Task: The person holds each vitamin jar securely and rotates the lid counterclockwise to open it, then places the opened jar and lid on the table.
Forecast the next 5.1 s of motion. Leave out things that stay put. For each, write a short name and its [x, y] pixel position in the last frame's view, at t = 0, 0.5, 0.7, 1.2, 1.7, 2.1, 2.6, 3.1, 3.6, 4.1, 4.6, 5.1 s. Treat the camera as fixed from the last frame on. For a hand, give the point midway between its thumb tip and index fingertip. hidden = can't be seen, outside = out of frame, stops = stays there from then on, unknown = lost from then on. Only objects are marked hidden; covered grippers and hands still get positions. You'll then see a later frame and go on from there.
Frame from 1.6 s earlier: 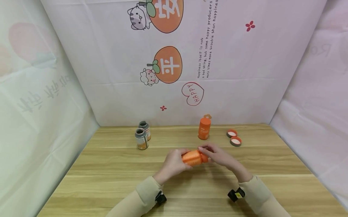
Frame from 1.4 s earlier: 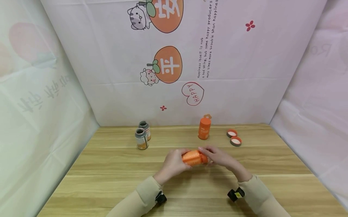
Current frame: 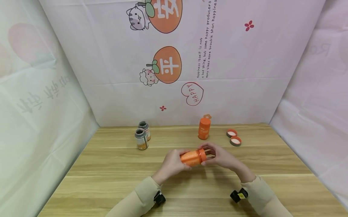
right hand: [203, 156] [203, 152] [204, 148] [204, 151] [204, 152] [204, 153] [204, 154] [204, 154] [204, 153] [204, 152] stops

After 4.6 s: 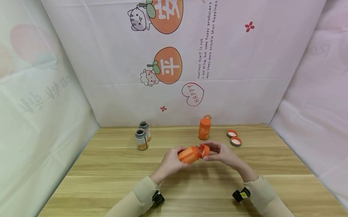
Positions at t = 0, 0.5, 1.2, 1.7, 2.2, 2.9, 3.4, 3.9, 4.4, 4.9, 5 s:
orange vitamin jar with foil seal: [188, 155] [187, 154] [182, 152] [176, 150] [169, 149] [159, 150] [152, 151] [147, 151] [143, 151] stops
orange jar lid: [204, 151] [205, 151] [206, 151] [210, 151] [215, 152] [221, 153] [225, 153] [230, 153] [234, 153] stops
left hand: [193, 158] [193, 157] [187, 155] [181, 153] [174, 152] [164, 152] [157, 152] [151, 152] [148, 152] stops
right hand: [206, 151] [207, 151] [207, 150] [211, 150] [215, 151] [221, 152] [226, 151] [230, 152] [235, 153] [237, 153] [238, 153]

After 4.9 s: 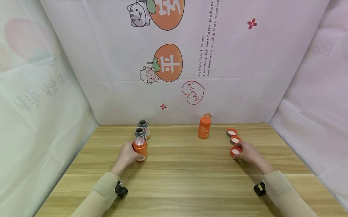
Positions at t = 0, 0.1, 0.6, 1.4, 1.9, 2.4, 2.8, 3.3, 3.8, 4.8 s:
left hand: [145, 151] [145, 151] [144, 150] [142, 150] [142, 149] [142, 148] [141, 149] [139, 154] [140, 160] [162, 157]
right hand: [237, 152] [238, 152] [241, 152] [245, 152] [245, 151] [244, 151] [246, 151] [250, 153] [252, 159] [236, 158]

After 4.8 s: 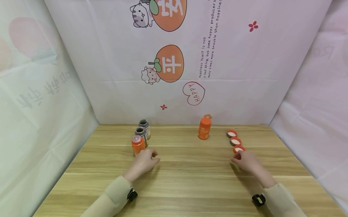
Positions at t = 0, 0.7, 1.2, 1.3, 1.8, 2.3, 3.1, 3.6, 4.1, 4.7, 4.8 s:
left hand: [162, 157] [176, 149] [182, 146] [183, 145] [188, 142] [194, 137] [201, 133] [205, 131] [207, 131] stops
right hand: [236, 159] [225, 153] [220, 149] [219, 148] [216, 144] stops

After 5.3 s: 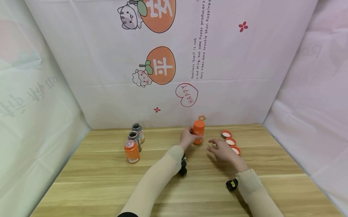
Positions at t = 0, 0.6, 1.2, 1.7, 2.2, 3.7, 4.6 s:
orange vitamin jar with white lettering: [198, 134] [193, 140] [189, 144] [188, 148] [186, 150] [185, 161] [186, 163]
orange jar lid: [199, 124] [196, 130] [192, 134] [193, 138] [192, 141] [195, 155] [196, 157]
left hand: [202, 134] [197, 139] [194, 144] [193, 148] [191, 151] [191, 162] [191, 166]
right hand: [211, 144] [209, 145] [208, 146] [206, 146] [204, 147] [193, 148] [194, 154]

